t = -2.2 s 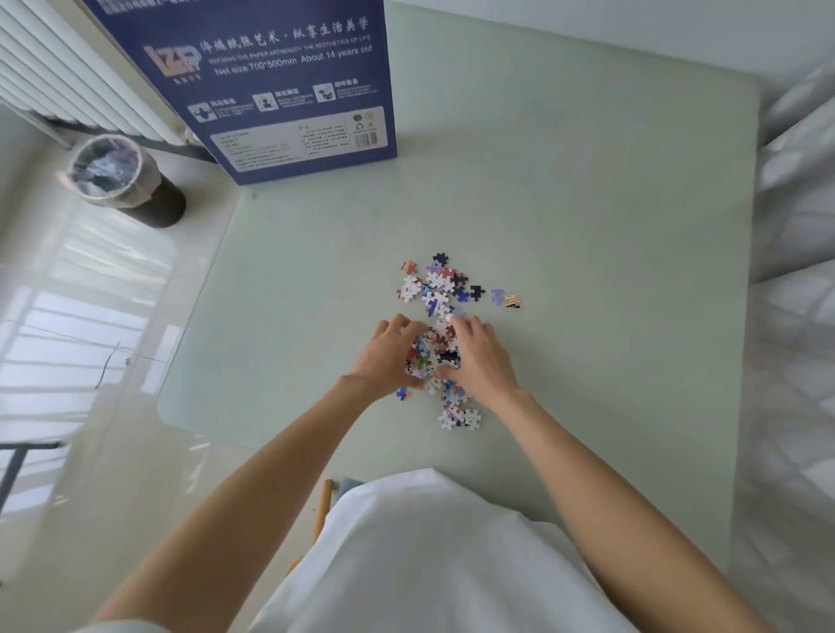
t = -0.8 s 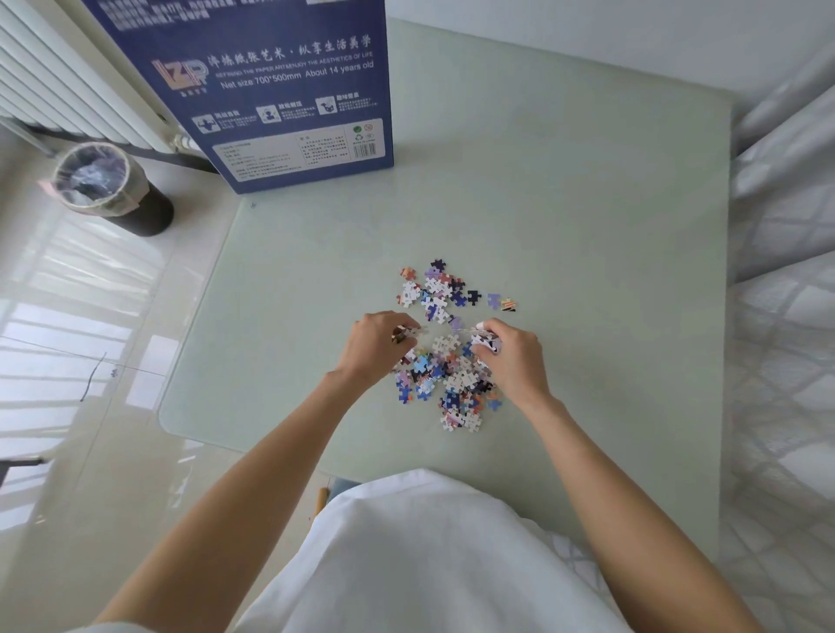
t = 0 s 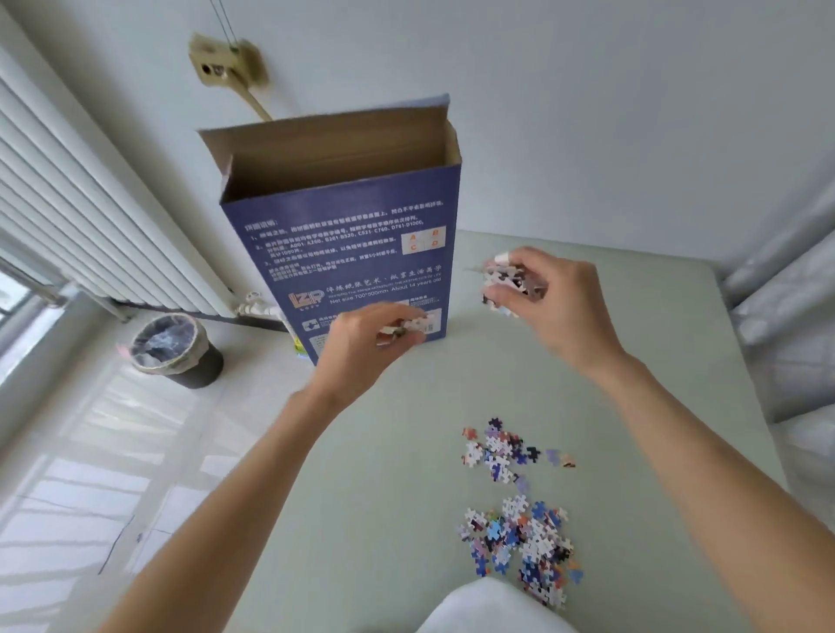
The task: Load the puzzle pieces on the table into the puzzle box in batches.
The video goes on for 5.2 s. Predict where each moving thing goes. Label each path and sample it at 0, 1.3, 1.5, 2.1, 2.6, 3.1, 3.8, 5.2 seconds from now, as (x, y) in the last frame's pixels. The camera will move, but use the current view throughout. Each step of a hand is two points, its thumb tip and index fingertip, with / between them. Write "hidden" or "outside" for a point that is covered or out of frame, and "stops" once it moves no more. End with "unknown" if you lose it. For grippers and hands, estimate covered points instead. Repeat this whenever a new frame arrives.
handful of puzzle pieces: hidden hidden hidden hidden hidden (502, 529) (491, 530) (487, 513)
handful of puzzle pieces: hidden hidden hidden hidden hidden (551, 540) (524, 522) (538, 515)
left hand: (418, 336)/(421, 317) (324, 179)/(333, 178) (318, 178)/(329, 173) (432, 391)/(442, 386) (493, 450)/(487, 411) (515, 542)/(507, 481) (500, 562)/(494, 501) (492, 509)/(500, 497)
right hand: (487, 291)/(495, 275) (332, 158)/(341, 160) (330, 152)/(341, 162) (516, 413)/(507, 406) (561, 468)/(565, 438) (543, 580)/(562, 497) (517, 562)/(519, 473) (539, 516)/(546, 524)

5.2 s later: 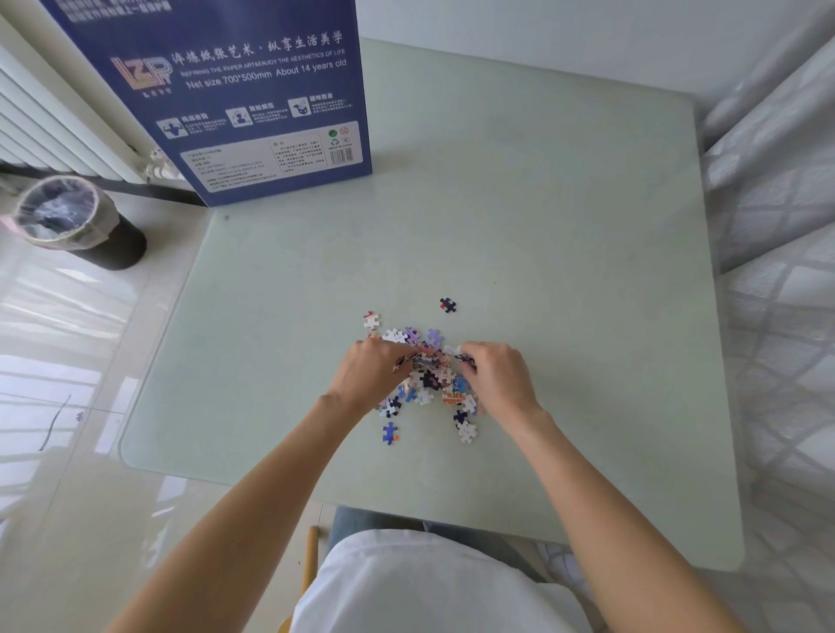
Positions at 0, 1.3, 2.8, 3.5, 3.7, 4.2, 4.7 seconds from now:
handful of puzzle pieces: (406, 359) outside hidden hidden hidden hidden hidden
handful of puzzle pieces: (461, 359) outside hidden hidden hidden hidden hidden
handful of puzzle pieces: hidden hidden (370, 359) (379, 389) (380, 383) (393, 377) (392, 373)
handful of puzzle pieces: hidden hidden (421, 367) (409, 382) (411, 371) stops
left hand: (411, 354)/(421, 344) outside (368, 363)/(365, 305) (388, 414)/(374, 348) (388, 401)/(376, 348) (410, 404)/(382, 349) (403, 396)/(391, 362)
right hand: (462, 360)/(468, 367) outside (430, 368)/(426, 335) (419, 394)/(409, 354) (414, 387)/(409, 336) (405, 395)/(395, 343) (404, 391)/(404, 354)

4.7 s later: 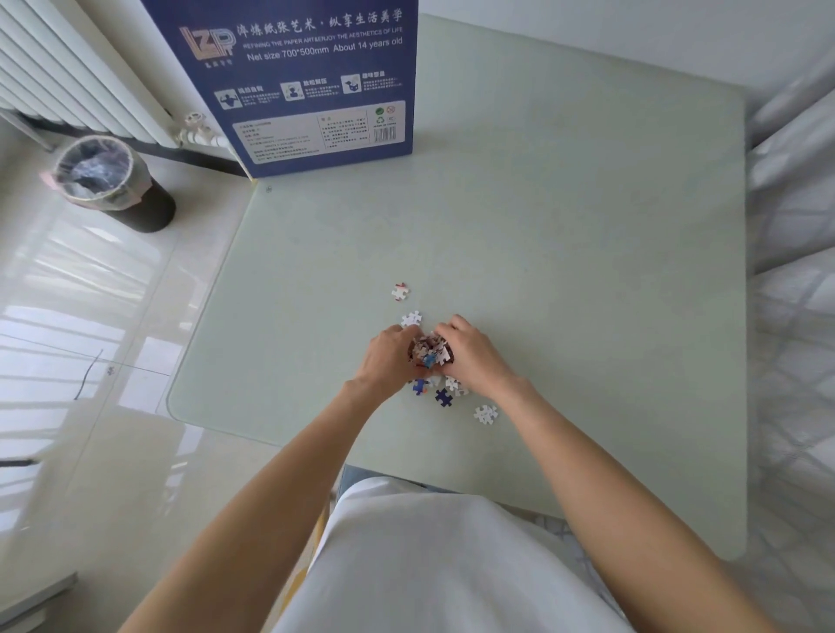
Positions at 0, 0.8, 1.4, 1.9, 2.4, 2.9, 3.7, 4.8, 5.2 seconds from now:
handful of puzzle pieces: (421, 351) (397, 337) outside outside outside outside outside hidden hidden
handful of puzzle pieces: (441, 351) (455, 351) (453, 16) outside outside outside hidden hidden hidden
left hand: (432, 373)/(421, 341) (405, 346)/(397, 346) outside outside outside outside outside (400, 309)/(402, 272) (426, 388)/(434, 337)
right hand: (432, 369)/(433, 334) (440, 355)/(457, 356) (419, 28)/(433, 11) outside outside outside outside (500, 358)/(497, 321) (487, 406)/(479, 365)

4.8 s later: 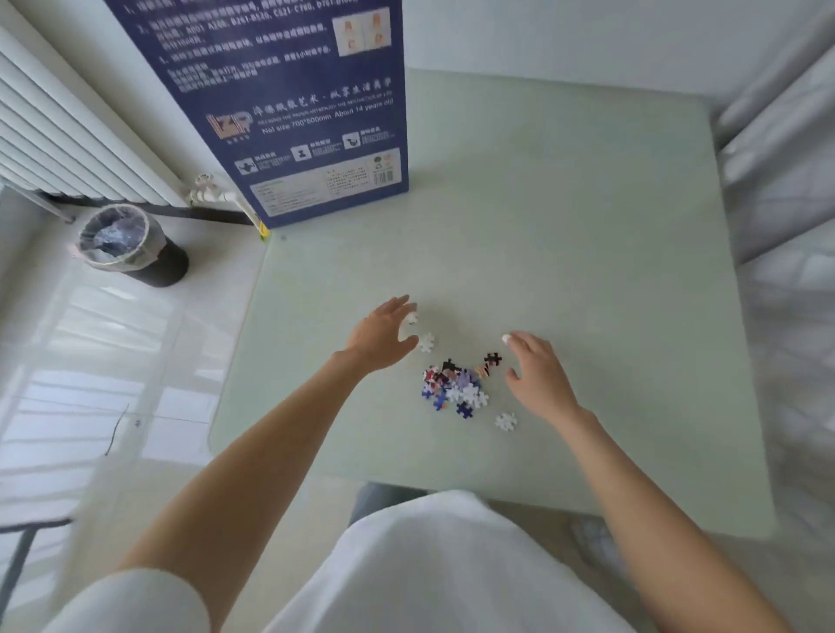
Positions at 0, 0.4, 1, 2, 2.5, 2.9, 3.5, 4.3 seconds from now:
handful of puzzle pieces: (440, 382) (449, 392) (437, 393) (437, 398) (440, 397) (440, 389) outside hidden
handful of puzzle pieces: (467, 390) (467, 390) (463, 389) (455, 390) (458, 391) (472, 387) (400, 18) outside
left hand: (416, 333)/(413, 299) (448, 404)/(450, 355) (441, 411)/(434, 360) (445, 415)/(437, 375) (446, 412)/(441, 384) (449, 401)/(443, 394) outside/(265, 8) outside
right hand: (514, 368)/(506, 334) (507, 415)/(494, 377) (464, 413)/(469, 361) (456, 405)/(454, 369) (454, 408)/(457, 383) (462, 400)/(464, 390) (375, 15)/outside outside

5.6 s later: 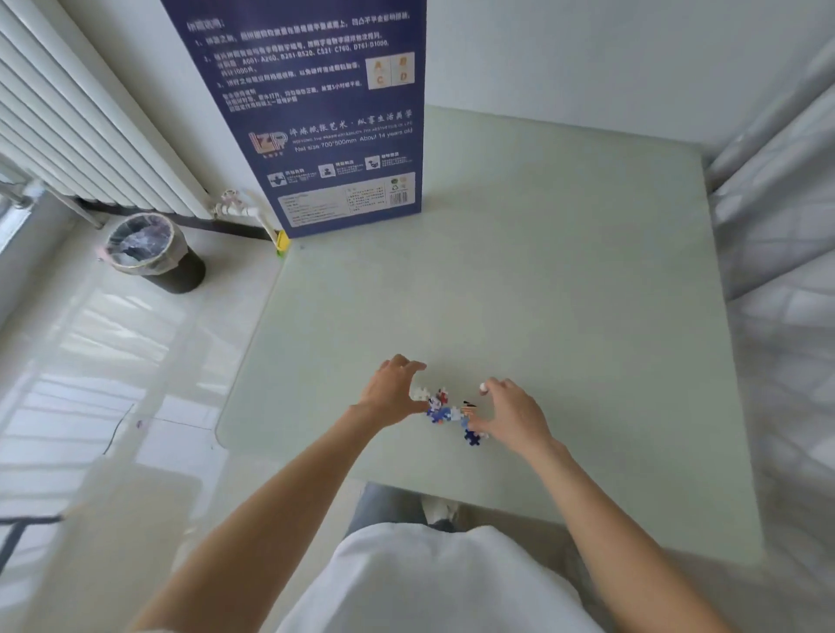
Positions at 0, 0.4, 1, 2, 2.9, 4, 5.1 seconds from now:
handful of puzzle pieces: (434, 403) (436, 407) (435, 407) (434, 409) (419, 431) (436, 411) (419, 419)
left hand: (429, 403)/(424, 362) (435, 418)/(428, 390) (433, 418)/(423, 394) (436, 419)/(435, 399) (421, 435)/(422, 423) (440, 421)/(443, 390) (423, 424)/(419, 404)
right hand: (468, 423)/(483, 392) (472, 435)/(481, 418) (476, 436)/(476, 418) (474, 445)/(472, 423) (474, 442)/(472, 426) (456, 419)/(455, 406) (459, 433)/(460, 410)

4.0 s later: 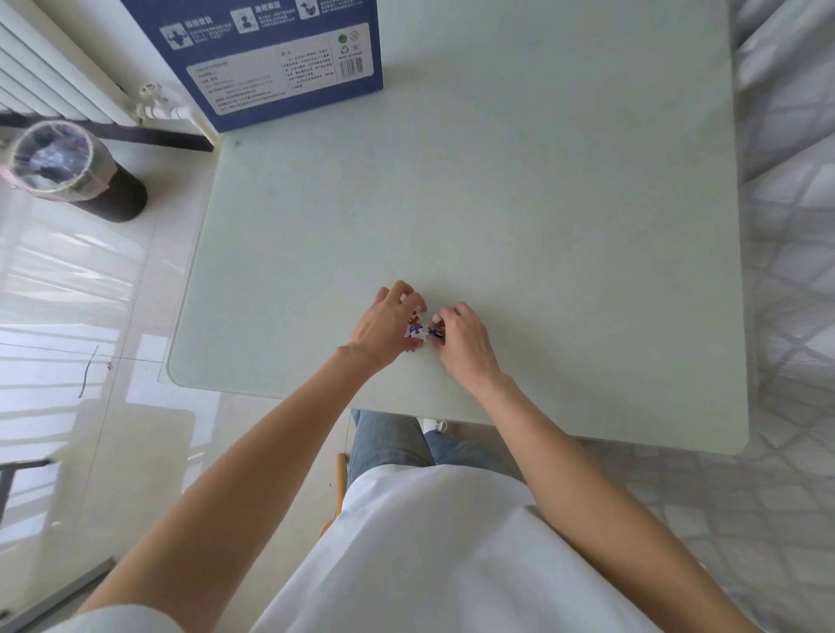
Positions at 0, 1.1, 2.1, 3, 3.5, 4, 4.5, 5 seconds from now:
handful of puzzle pieces: (415, 329) (395, 338) (395, 352) (380, 361) (384, 358) (354, 346) outside hidden
handful of puzzle pieces: (437, 332) (443, 342) (424, 340) (410, 358) (409, 356) (444, 329) outside outside
left hand: (420, 339)/(422, 306) (401, 344)/(395, 323) (397, 355)/(393, 339) (390, 366)/(385, 349) (390, 364)/(383, 347) (369, 350)/(365, 345) outside outside
right hand: (437, 336)/(436, 322) (441, 350)/(442, 325) (425, 346)/(423, 332) (410, 361)/(406, 351) (410, 359)/(409, 339) (435, 340)/(438, 332) outside outside

